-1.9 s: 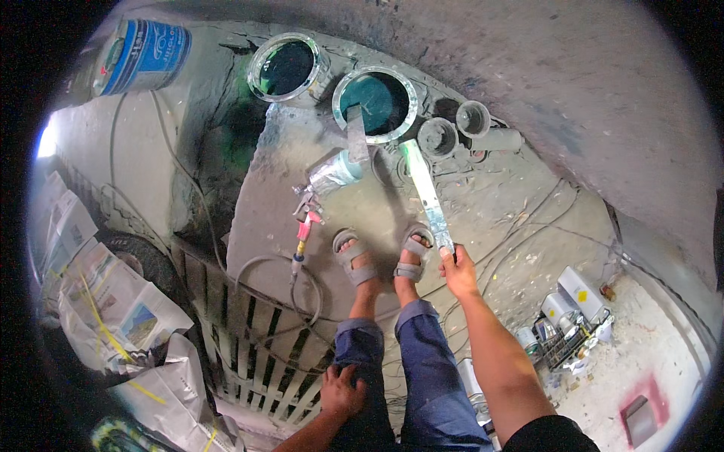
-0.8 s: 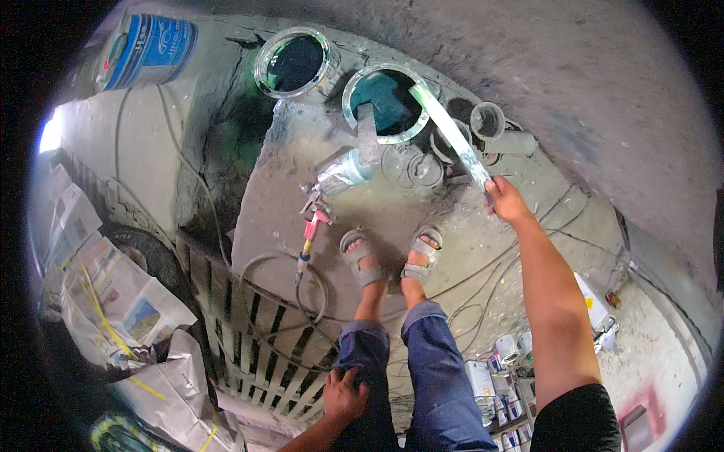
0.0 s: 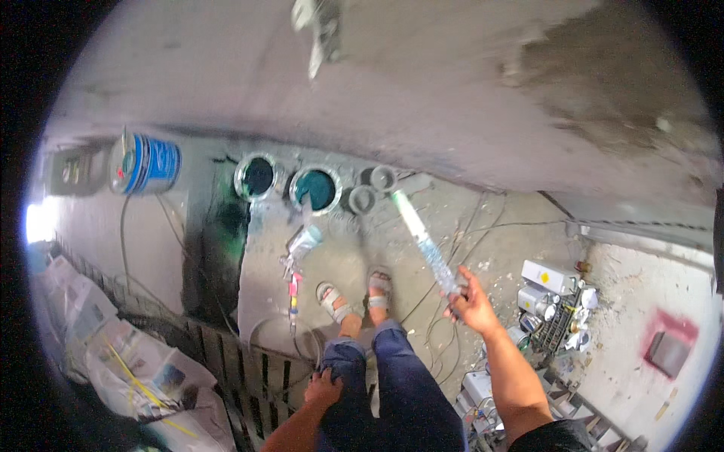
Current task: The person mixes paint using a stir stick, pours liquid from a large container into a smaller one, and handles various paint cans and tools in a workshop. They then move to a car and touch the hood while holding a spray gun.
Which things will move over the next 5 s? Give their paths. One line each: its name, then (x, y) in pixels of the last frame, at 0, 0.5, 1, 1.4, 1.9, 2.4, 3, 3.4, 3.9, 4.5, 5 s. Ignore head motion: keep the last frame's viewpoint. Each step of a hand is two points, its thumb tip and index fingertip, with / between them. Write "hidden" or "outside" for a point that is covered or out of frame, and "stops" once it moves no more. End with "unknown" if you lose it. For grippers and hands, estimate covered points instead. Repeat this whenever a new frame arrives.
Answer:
flat metal stir stick: (427, 242) (533, 331) (601, 389) (575, 411) (568, 415) (573, 388) (551, 369) (569, 381) (616, 383) (625, 387) (614, 386)
white wiping paper: hidden hidden hidden (582, 320) (582, 320) (582, 320) (579, 316) (609, 342) (621, 367) (623, 384) (623, 381)
left hand: (338, 379)/(326, 368) (308, 379)/(296, 363) (417, 368)/(405, 348) (514, 347)/(507, 330) (562, 316)/(557, 306) (580, 311)/(577, 305) (577, 307)/(575, 306) (609, 330)/(608, 329) (624, 358)/(620, 357) (631, 373)/(628, 373) (629, 371)/(628, 371)
right hand: (454, 295)/(462, 267) (531, 391)/(543, 355) (592, 420)/(587, 402) (560, 430)/(566, 423) (562, 428)/(556, 430) (566, 403)/(565, 403) (552, 385)/(549, 386) (568, 393)/(565, 396) (610, 396)/(602, 399) (616, 398)/(608, 400) (604, 402)/(594, 403)

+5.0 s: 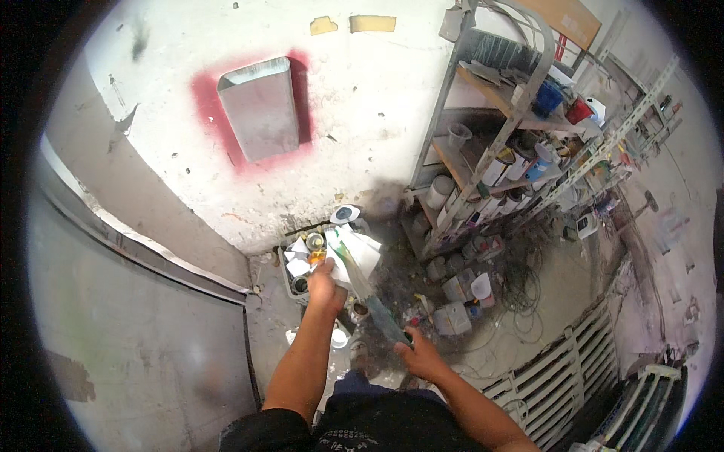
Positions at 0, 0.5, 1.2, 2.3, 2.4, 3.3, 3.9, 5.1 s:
flat metal stir stick: (368, 292) (405, 311) (372, 274) (388, 297) (393, 303) (388, 283) (426, 296) (391, 286)
white wiping paper: (353, 258) (345, 249) (358, 247) (365, 262) (360, 259) (375, 252) (351, 247) (358, 249)
left hand: (331, 259)/(334, 251) (321, 250)/(328, 241) (335, 248)/(342, 239) (343, 263)/(351, 254) (343, 261)/(350, 252) (348, 254)/(359, 243) (325, 248)/(337, 237) (339, 256)/(344, 244)
right hand: (396, 345)/(407, 330) (430, 365)/(442, 340) (395, 324)/(400, 305) (408, 346)/(425, 328) (413, 354)/(430, 333) (412, 337)/(421, 314) (447, 352)/(470, 326) (422, 337)/(429, 313)

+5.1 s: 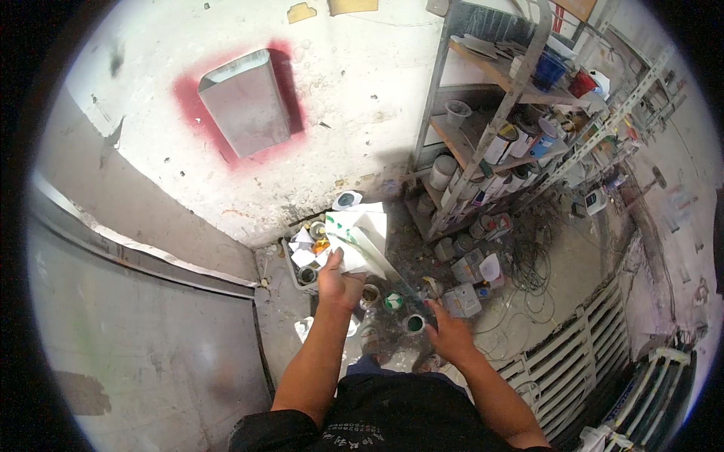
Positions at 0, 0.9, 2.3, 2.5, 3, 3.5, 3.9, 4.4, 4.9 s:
flat metal stir stick: (394, 275) (404, 258) (414, 285) (403, 282) (393, 280) (393, 297) (429, 297) (394, 299) (421, 308)
white wiping paper: (356, 240) (358, 244) (360, 246) (363, 243) (361, 240) (358, 249) (318, 258) (364, 251) (345, 247)
left hand: (337, 248)/(342, 235) (341, 251)/(350, 239) (340, 250)/(350, 238) (343, 249)/(353, 238) (340, 249)/(353, 238) (338, 257)/(349, 247) (307, 259)/(317, 254) (346, 251)/(349, 251) (325, 243)/(331, 241)
right hand: (428, 327)/(434, 301) (430, 321)/(442, 293) (438, 345)/(449, 314) (429, 342)/(440, 312) (432, 333)/(451, 296) (452, 353)/(465, 318) (443, 357)/(441, 347) (423, 349)/(429, 338) (435, 351)/(453, 334)

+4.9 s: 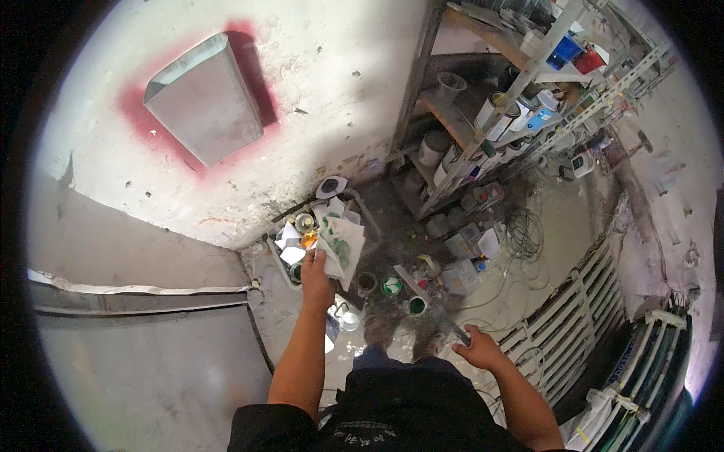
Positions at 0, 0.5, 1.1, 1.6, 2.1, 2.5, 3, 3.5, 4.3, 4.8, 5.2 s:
flat metal stir stick: (431, 304) (447, 303) (530, 321) (562, 390) (576, 410) (594, 378) (617, 339) (635, 306) (616, 225) (615, 218) (623, 208)
white wiping paper: (338, 245) (314, 245) (314, 245) hidden hidden hidden hidden hidden hidden hidden hidden
left hand: (320, 251)/(325, 246) (293, 274)/(297, 276) (461, 342)/(455, 346) (537, 425)/(531, 424) (568, 420)/(565, 421) (589, 388)/(585, 391) (614, 350)/(611, 350) (633, 319)/(631, 318) (619, 237)/(616, 234) (617, 227)/(617, 228) (624, 214)/(625, 214)
right hand: (453, 348)/(467, 327) (462, 355)/(480, 325) (506, 381)/(528, 356) (533, 429)/(553, 414) outside/(570, 441) (583, 418)/(575, 412) (629, 380)/(632, 369) (665, 328)/(664, 317) (673, 230)/(670, 217) (672, 208)/(670, 202) (664, 187)/(661, 181)

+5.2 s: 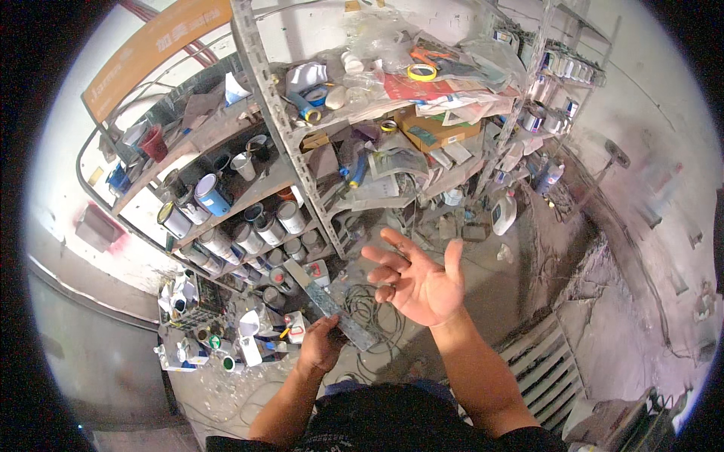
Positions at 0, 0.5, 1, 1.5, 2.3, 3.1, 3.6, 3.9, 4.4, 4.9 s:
flat metal stir stick: (328, 305) (351, 280) (370, 237) (370, 229) (319, 256) (315, 210) (322, 196) (293, 268) (279, 373) (284, 308)
plastic sleeve of stacked clear cups: (368, 51) (368, 51) (368, 51) (368, 51) (367, 44) (421, 72) (360, 163) (349, 194) (305, 282) (345, 245)
crumpled clear plastic bag with yellow label: (386, 37) (386, 37) (386, 37) (386, 37) (383, 27) (465, 50) (459, 143) (444, 147) (436, 41) (418, 46)
left hand: (334, 315)/(341, 316) (358, 292)/(366, 291) (376, 245)/(387, 247) (380, 231)/(384, 231) (357, 269)/(369, 271) (375, 221)/(379, 229) (417, 192)/(393, 199) (402, 242)/(374, 245) (373, 325)/(350, 334) (395, 286)/(363, 288)
right hand: (461, 238)/(390, 230) (440, 210)/(404, 213) (425, 228)/(414, 230) (432, 178)/(421, 171) (379, 61)/(394, 42) (451, 117)/(448, 104) (419, 199)/(410, 199) (424, 229)/(415, 217) (411, 69)/(402, 73) (396, 138)/(384, 130)

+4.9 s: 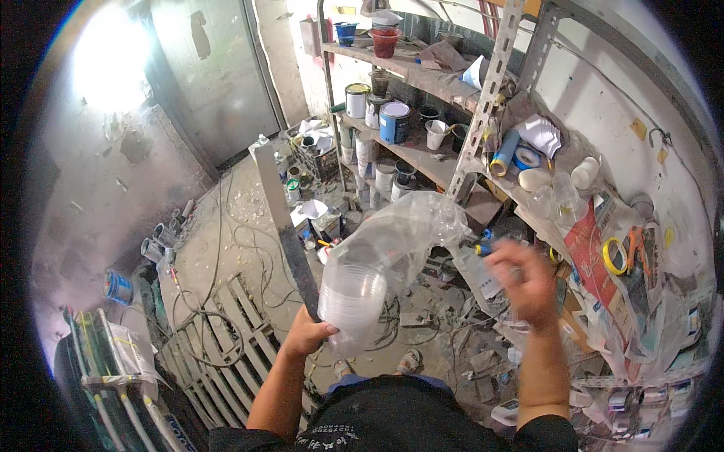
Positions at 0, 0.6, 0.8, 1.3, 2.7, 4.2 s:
flat metal stir stick: (286, 232) (316, 245) (314, 242) (315, 236) (334, 214) (255, 294)
plastic sleeve of stacked clear cups: (376, 266) (369, 288) (363, 285) (357, 279) (416, 275) hidden
left hand: (337, 325)/(341, 296) (312, 326)/(336, 308) (309, 325)/(335, 307) (307, 320)/(337, 304) (359, 317)/(366, 289) (302, 336)/(307, 343)
right hand: (497, 269)/(499, 250) (375, 319)/(355, 301) (368, 313)/(347, 282) (368, 305)/(356, 275) (388, 330)/(402, 276) (329, 295)/(323, 284)

